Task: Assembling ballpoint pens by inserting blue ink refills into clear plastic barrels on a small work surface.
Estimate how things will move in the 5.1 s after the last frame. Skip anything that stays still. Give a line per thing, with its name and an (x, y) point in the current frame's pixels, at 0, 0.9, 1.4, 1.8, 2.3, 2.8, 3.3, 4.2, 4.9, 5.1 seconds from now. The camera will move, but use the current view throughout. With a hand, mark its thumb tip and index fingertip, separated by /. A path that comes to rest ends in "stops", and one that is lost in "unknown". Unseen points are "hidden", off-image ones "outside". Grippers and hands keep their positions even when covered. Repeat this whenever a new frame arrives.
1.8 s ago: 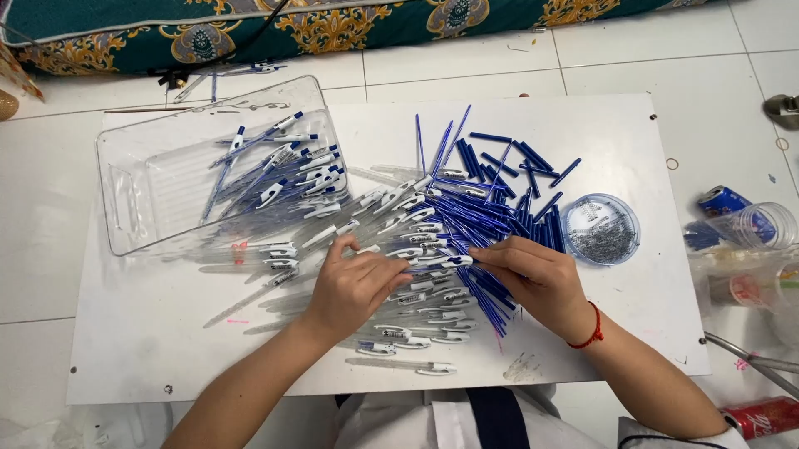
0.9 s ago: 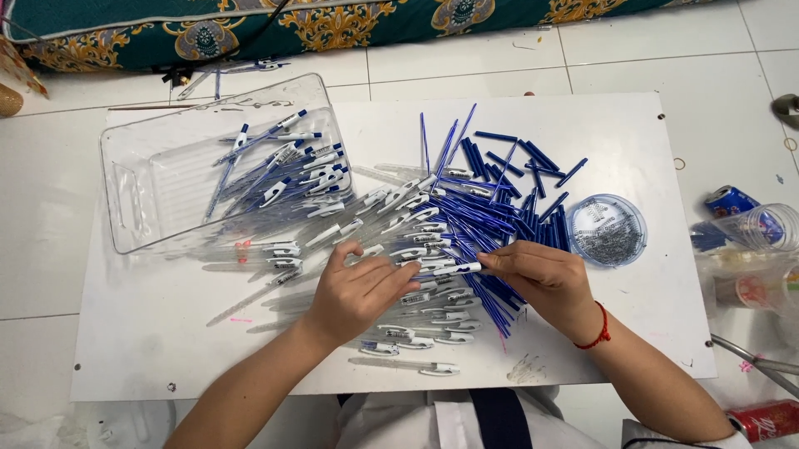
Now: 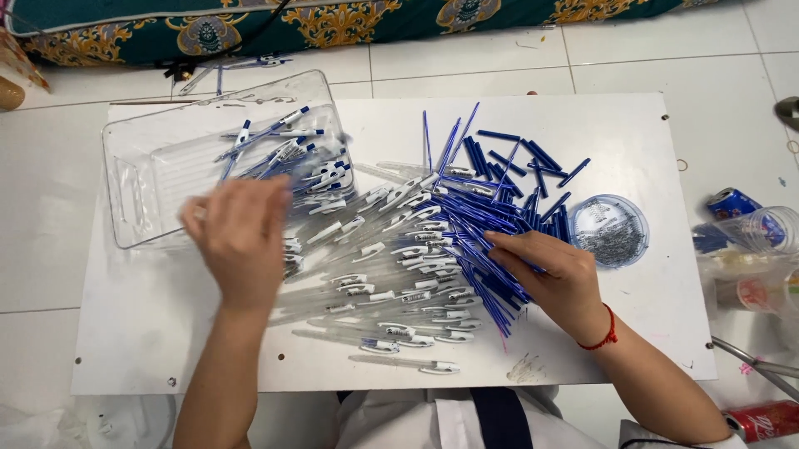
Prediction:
clear pen barrel with white clip: hidden hidden hidden hidden (402, 219) (420, 239) (432, 250) (436, 252) (403, 230) (411, 237)
left hand: (292, 183)/(287, 178) (294, 191)/(295, 186) (376, 233)/(372, 237) (372, 238)/(373, 229) (366, 231)/(368, 222) (377, 243)/(384, 236) (388, 244)/(392, 242) (395, 251)/(398, 245) (404, 256)/(410, 245) (401, 257)/(405, 243)
right hand: (498, 253)/(489, 237) (493, 253)/(484, 236) (551, 218)/(550, 209) (592, 227)/(590, 222) (585, 230)/(585, 225) (590, 220)/(596, 221) (506, 253)/(500, 251) (502, 254)/(491, 249) (498, 252)/(497, 236) (497, 250)/(498, 241)

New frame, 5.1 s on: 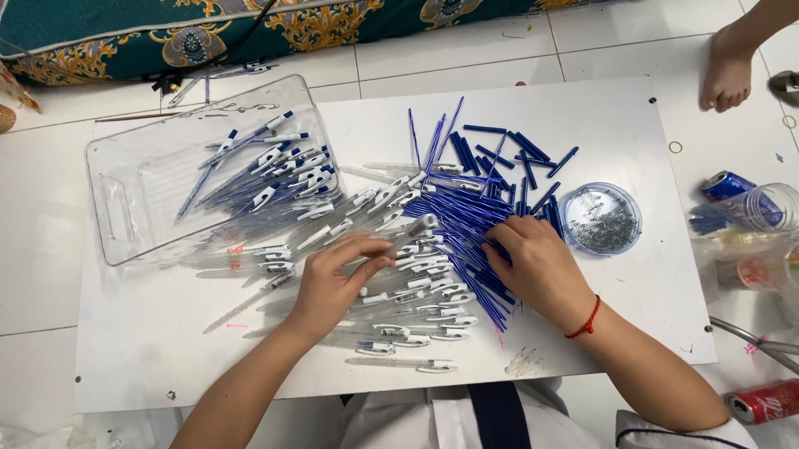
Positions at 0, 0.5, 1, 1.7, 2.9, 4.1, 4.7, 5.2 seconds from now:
clear pen barrel with white clip: (399, 239) (405, 236) (405, 235) (411, 243) (415, 245) (417, 247) (422, 248) (425, 255)
thin blue ink refill: (489, 239) (496, 223) (480, 229) (436, 242) (420, 245) (420, 247) (420, 248) (420, 254)
dark blue pen plunger: hidden hidden hidden hidden hidden (496, 248) (482, 244) (478, 253)
left hand: (391, 260)/(394, 246) (376, 249)/(382, 237) (375, 248)/(382, 236) (381, 251)/(388, 243) (386, 257)/(390, 246) stops
right hand: (488, 247)/(489, 238) (501, 228)/(498, 222) (501, 231)/(497, 225) (490, 242)/(473, 229) (526, 217)/(527, 213) (498, 250)/(481, 221) (491, 255)/(490, 217) (494, 256)/(490, 249)

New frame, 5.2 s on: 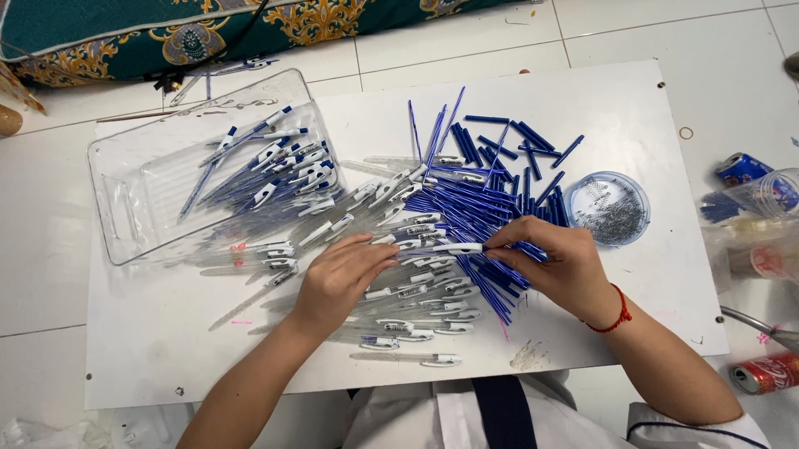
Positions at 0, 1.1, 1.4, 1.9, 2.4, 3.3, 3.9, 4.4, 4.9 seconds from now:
clear pen barrel with white clip: (427, 251) (428, 255) (427, 252) (260, 156) (253, 170) hidden hidden hidden hidden
thin blue ink refill: (422, 251) (422, 255) (421, 252) (256, 160) hidden hidden hidden hidden hidden
dark blue pen plunger: (481, 248) (479, 252) (478, 247) (292, 130) hidden hidden hidden hidden hidden
left hand: (389, 258)/(397, 248) (393, 266)/(402, 255) (391, 262)/(398, 251) (240, 185)/(234, 178) (236, 194)/(239, 190) (407, 278)/(409, 271) (410, 278)/(410, 270) (407, 273)/(410, 267) (403, 270)/(406, 266)
right hand: (497, 250)/(493, 244) (494, 257)/(493, 248) (493, 252)/(489, 240) (494, 241)/(488, 205) (500, 230)/(491, 198) (576, 200)/(575, 190) (589, 203)/(594, 167) (594, 205)/(589, 170) (610, 203)/(598, 182)

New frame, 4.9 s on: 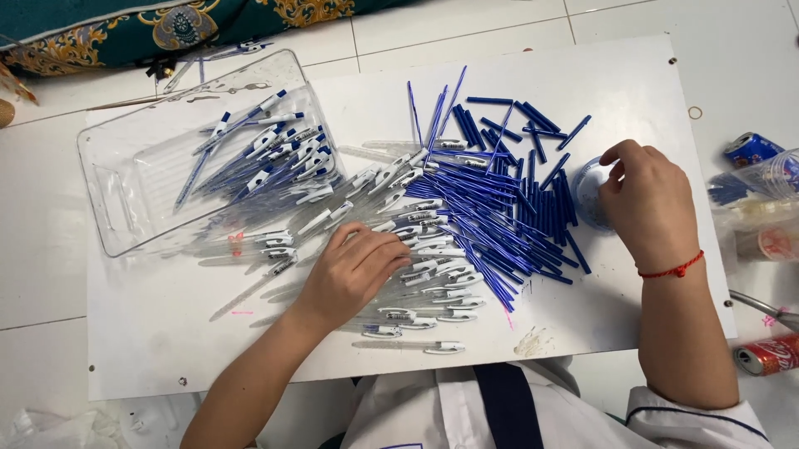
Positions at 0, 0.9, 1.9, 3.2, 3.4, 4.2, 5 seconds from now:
clear pen barrel with white clip: (399, 251) (402, 254) (416, 265) (396, 238) (398, 238) (402, 236) (404, 244)
left hand: (404, 258)/(407, 254) (405, 261)/(408, 256) (410, 261)/(415, 255) (391, 251)/(400, 236) (392, 251)/(401, 237) (391, 243)/(400, 230) (396, 248)/(403, 236)
right hand: (619, 187)/(607, 165) (588, 186)/(591, 167) (474, 264)/(473, 236) (479, 252)/(474, 235) (479, 244)/(476, 235) (503, 226)/(496, 225) (489, 249)/(472, 246)

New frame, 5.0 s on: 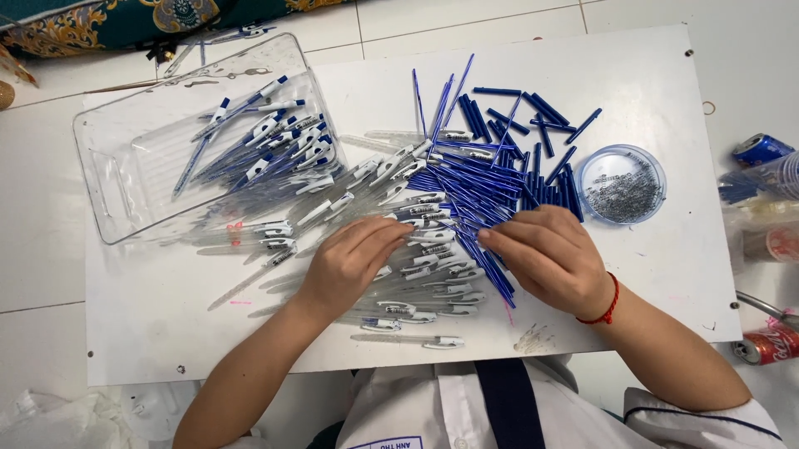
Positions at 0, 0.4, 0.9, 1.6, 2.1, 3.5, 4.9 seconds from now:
clear pen barrel with white clip: (407, 233) (404, 226) (401, 224) (402, 226) (400, 228) (408, 244) (420, 255)
dark blue pen plunger: hidden hidden hidden hidden hidden (496, 244) (473, 257)
left hand: (399, 238)/(407, 226) (395, 232)/(403, 220) (392, 228)/(400, 215) (392, 235)/(400, 221) (390, 237)/(395, 223) (403, 247)/(413, 237) (410, 257)/(423, 247)
right hand: (495, 241)/(478, 237) (483, 232)/(480, 230) (489, 223)/(486, 222) (520, 256)/(543, 217) (529, 191)/(522, 178) (497, 251)/(497, 237) (482, 260)/(468, 223)

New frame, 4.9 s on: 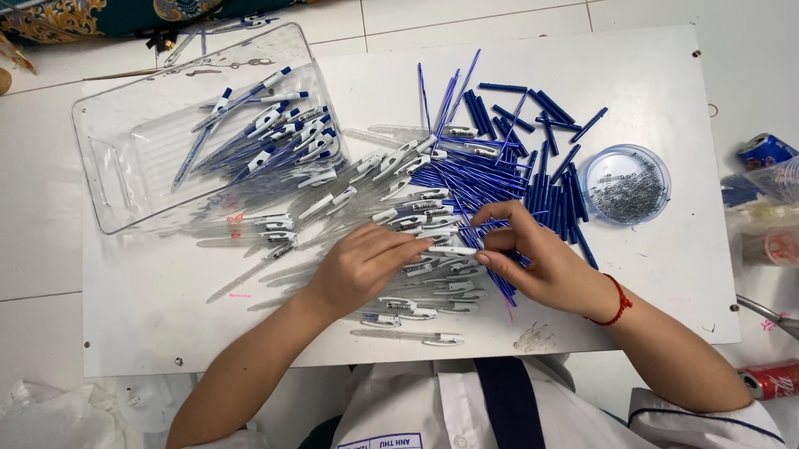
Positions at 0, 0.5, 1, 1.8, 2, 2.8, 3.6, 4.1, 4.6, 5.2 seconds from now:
clear pen barrel with white clip: (426, 249) (417, 231) (417, 244) (423, 260) (426, 257) (420, 240) hidden hidden hidden hidden
dark blue pen plunger: (478, 252) (477, 228) (475, 246) (468, 260) (471, 255) (468, 236) hidden hidden hidden hidden
left hand: (415, 251)/(428, 241) (405, 242)/(417, 228) (409, 255)/(420, 242) (417, 261)/(427, 251) (418, 261)/(428, 249) (410, 246)/(417, 238) (341, 195)/(351, 189) (391, 221)/(389, 212) (406, 247)/(413, 237) (412, 245)/(417, 231)
right hand: (487, 256)/(474, 218) (505, 235)/(501, 226) (503, 252)/(498, 245) (480, 267)/(479, 260) (483, 265)/(482, 257) (487, 251)/(482, 232) (510, 213)/(500, 198) (540, 193)/(531, 175) (616, 187)/(618, 176) (609, 184)/(611, 174)

